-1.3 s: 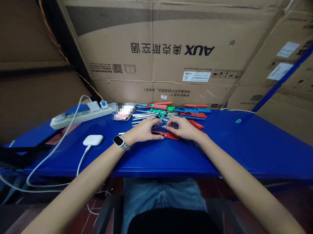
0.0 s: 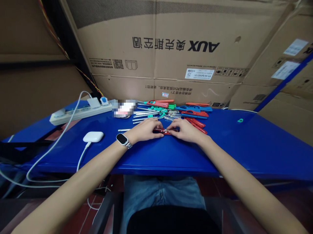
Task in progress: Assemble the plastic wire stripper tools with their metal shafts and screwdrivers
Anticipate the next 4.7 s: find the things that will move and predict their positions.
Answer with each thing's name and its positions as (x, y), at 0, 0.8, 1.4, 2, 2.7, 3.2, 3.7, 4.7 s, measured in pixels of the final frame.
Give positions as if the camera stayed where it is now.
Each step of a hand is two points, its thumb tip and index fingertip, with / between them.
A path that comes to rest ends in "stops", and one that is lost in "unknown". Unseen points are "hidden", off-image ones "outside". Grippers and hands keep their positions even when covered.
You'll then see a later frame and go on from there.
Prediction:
red plastic tool handle body: (165, 132) (160, 132) (159, 132) (160, 132) stops
left hand: (163, 135)/(162, 131) (154, 130)/(155, 130) (153, 129)/(155, 131) (154, 129)/(156, 132) (153, 130)/(156, 133) (151, 131)/(154, 133) (152, 131)/(153, 133) (157, 129)/(159, 131)
right hand: (169, 131)/(166, 131) (164, 129)/(164, 129) (162, 129)/(161, 131) (165, 130)/(163, 132) stops

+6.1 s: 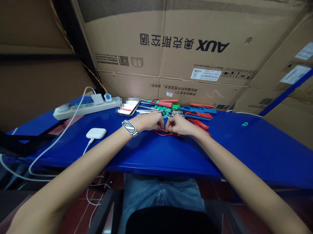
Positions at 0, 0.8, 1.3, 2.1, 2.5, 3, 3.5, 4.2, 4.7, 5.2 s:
red plastic tool handle body: (165, 133) (164, 133) (163, 133) (165, 133) (165, 134) (165, 133) (166, 133) (165, 134) (172, 133) (172, 133)
left hand: (157, 127)/(163, 131) (157, 128)/(158, 128) (150, 131)/(152, 131) (152, 130)/(155, 133) (152, 130)/(155, 133) (150, 133)/(153, 136) (156, 134)/(159, 132) (156, 131)/(161, 128) (160, 114)/(160, 117) (160, 113)/(160, 115)
right hand: (172, 131)/(167, 131) (171, 131)/(166, 132) (171, 131)/(167, 132) (171, 132)/(168, 133) (171, 132)/(168, 133) (171, 132)/(168, 132) (172, 131)/(168, 132) (169, 130)/(167, 131) (166, 110)/(165, 106) (165, 106)/(166, 107)

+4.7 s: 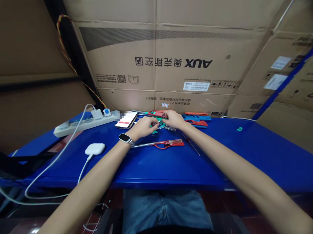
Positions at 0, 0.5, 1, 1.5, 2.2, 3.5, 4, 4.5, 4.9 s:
red plastic tool handle body: (170, 143) (170, 143) (170, 143) (168, 143) (165, 145) (162, 144) stops
green plastic trigger: hidden hidden (162, 123) (162, 140) (163, 144) (165, 142) stops
left hand: (157, 125)/(158, 128) (157, 124)/(157, 126) (163, 129)/(166, 127) (161, 140)/(161, 140) (160, 144)/(162, 144) (158, 145)/(160, 147) stops
right hand: (163, 120)/(162, 117) (162, 117)/(162, 117) (162, 129)/(161, 126) (169, 137)/(169, 136) (167, 142)/(165, 138) (164, 143)/(164, 142) stops

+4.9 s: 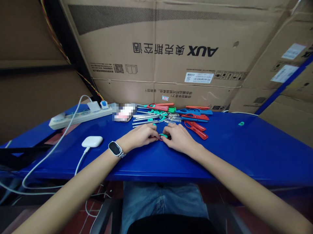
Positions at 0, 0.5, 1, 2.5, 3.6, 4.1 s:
red plastic tool handle body: (161, 138) (172, 135) (168, 136) stops
silver metal shaft: (140, 138) (140, 138) (140, 138) (140, 138) hidden (129, 138)
red plastic handle cover: (191, 125) (190, 125) (190, 124) (168, 128) (170, 136) (172, 135)
left hand: (157, 139)/(159, 140) (169, 130)/(169, 132) (183, 125)/(181, 127) (160, 128)/(161, 127) (161, 128)/(159, 135) (167, 142)/(163, 136)
right hand: (163, 136)/(165, 137) (181, 126)/(178, 126) (193, 131)/(191, 130) (168, 133)/(165, 126) (171, 140)/(166, 134) (170, 140)/(167, 135)

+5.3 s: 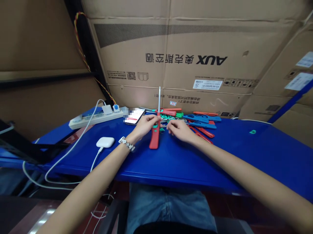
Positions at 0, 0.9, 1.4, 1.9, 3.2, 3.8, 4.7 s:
red plastic tool handle body: (155, 136) (160, 128) (159, 130) (159, 129) (167, 129) (168, 128) (173, 128)
silver metal shaft: (159, 99) (177, 120) (174, 123) (176, 123) (196, 120) (197, 115) (203, 111)
red plastic handle cover: (155, 138) (160, 128) (159, 130) (159, 129) (167, 129) (168, 128) (173, 128)
green plastic collar: hidden (180, 132) (179, 128) (188, 118) (174, 128) (178, 123) (184, 122)
left hand: (163, 116)/(161, 124) (163, 131)/(161, 133) (165, 130)/(163, 132) (166, 130)/(164, 133) (171, 132)/(173, 119) (168, 132)/(165, 132) (174, 132)/(170, 135)
right hand: (167, 126)/(167, 131) (181, 132)/(179, 132) (178, 129)/(179, 130) (188, 115)/(183, 115) (173, 122)/(177, 130) (180, 121)/(180, 122) (178, 124)/(177, 124)

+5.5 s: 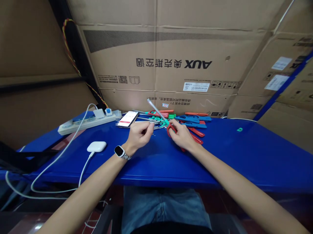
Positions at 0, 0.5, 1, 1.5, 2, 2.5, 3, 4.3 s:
red plastic tool handle body: (172, 132) (161, 141) (171, 142) (168, 142) (166, 143) (164, 143) (162, 143) (159, 138)
silver metal shaft: (156, 109) (128, 139) (132, 141) (127, 141) (127, 141) (122, 140) (139, 142) (113, 150)
green plastic trigger: hidden hidden (164, 142) (161, 141) (159, 141) (157, 141) (156, 141) hidden
red plastic handle cover: (172, 132) (161, 141) (173, 141) (169, 141) (168, 142) (166, 142) (164, 142) (161, 137)
green plastic collar: (166, 122) hidden hidden hidden hidden hidden (143, 143) hidden
small screwdriver: (193, 143) (193, 143) (193, 143) (189, 147) (169, 122) (176, 118) (165, 124) (175, 120)
left hand: (153, 124)/(148, 136) (161, 132)/(155, 137) (166, 146)/(167, 142) (161, 139)/(162, 141) (167, 132)/(165, 133) (158, 134)/(158, 132) (148, 126)/(151, 127) (161, 132)/(161, 134)
right hand: (170, 129)/(168, 128) (159, 140)/(159, 138) (182, 130)/(179, 129) (175, 132)/(174, 133) (165, 111)/(167, 111) (170, 113)/(169, 119) (162, 122)/(161, 126) (171, 112)/(172, 119)

